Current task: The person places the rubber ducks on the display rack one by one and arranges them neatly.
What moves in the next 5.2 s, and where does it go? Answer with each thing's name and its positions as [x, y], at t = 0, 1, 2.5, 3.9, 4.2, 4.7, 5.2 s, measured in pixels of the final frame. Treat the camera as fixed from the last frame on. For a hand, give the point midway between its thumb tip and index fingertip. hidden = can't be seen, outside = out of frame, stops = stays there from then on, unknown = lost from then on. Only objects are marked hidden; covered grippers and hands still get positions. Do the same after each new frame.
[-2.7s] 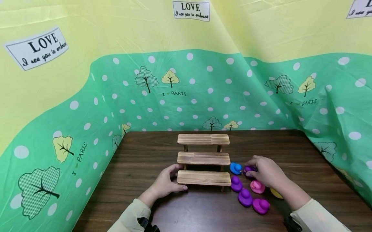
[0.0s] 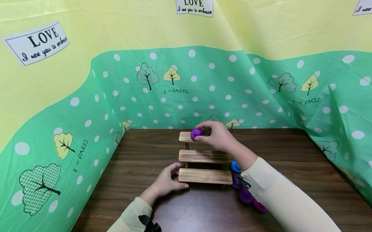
blue rubber duck: [235, 166] [235, 166] [235, 166] [237, 167] [237, 166] [237, 165] [238, 159]
right hand: [201, 134] [194, 134] [243, 148] [242, 166] [242, 167] [242, 166] [243, 161]

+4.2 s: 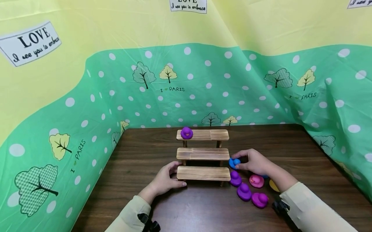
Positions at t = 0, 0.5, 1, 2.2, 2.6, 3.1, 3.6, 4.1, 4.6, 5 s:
blue rubber duck: [235, 163] [235, 162] [235, 156] [236, 132] [228, 129] [218, 129] [211, 129] [206, 130] [203, 132] [203, 132]
right hand: [239, 164] [240, 163] [241, 157] [242, 133] [233, 128] [223, 128] [216, 129] [211, 130] [207, 132] [207, 132]

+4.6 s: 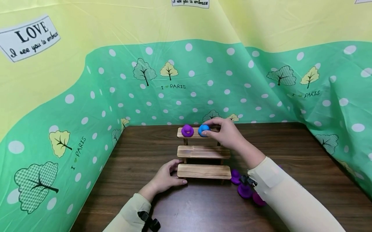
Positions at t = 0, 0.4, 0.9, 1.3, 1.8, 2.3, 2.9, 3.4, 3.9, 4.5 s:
right hand: [208, 130] [208, 131] [209, 130] [226, 128] [253, 136] [274, 150] [283, 168] [283, 171] stops

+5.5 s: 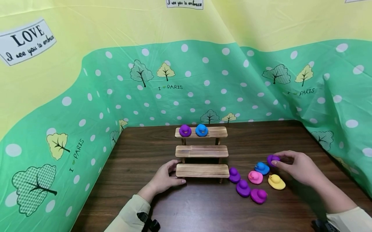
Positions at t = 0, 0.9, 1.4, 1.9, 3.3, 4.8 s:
purple rubber duck: [273, 160] [254, 148] [245, 141] [239, 135] [220, 129] [219, 130]
right hand: [280, 160] [262, 148] [252, 141] [246, 135] [226, 127] [226, 126]

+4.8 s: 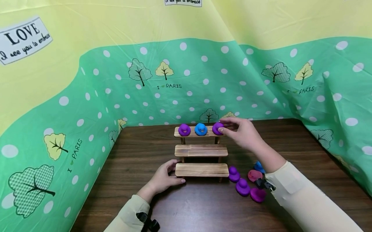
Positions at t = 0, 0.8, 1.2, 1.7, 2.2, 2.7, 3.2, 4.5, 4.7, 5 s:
blue rubber duck: [259, 166] [259, 166] [259, 166] [259, 166] [262, 168] [263, 168] [264, 167] [263, 164] [260, 161] [254, 158]
right hand: [226, 125] [248, 135] [256, 145] [264, 157] [264, 166] [267, 167] [267, 168] [266, 165] [265, 162] [259, 159]

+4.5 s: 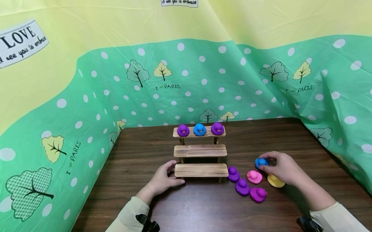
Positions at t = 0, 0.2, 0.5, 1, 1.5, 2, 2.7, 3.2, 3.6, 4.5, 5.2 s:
blue rubber duck: [262, 164] [259, 161] [253, 158] [244, 154] [229, 152] [213, 152] [201, 153] [193, 153] [189, 153] [183, 151] [183, 151]
right hand: [266, 164] [264, 162] [258, 158] [249, 154] [234, 153] [218, 153] [207, 153] [198, 154] [193, 152] [186, 151] [186, 150]

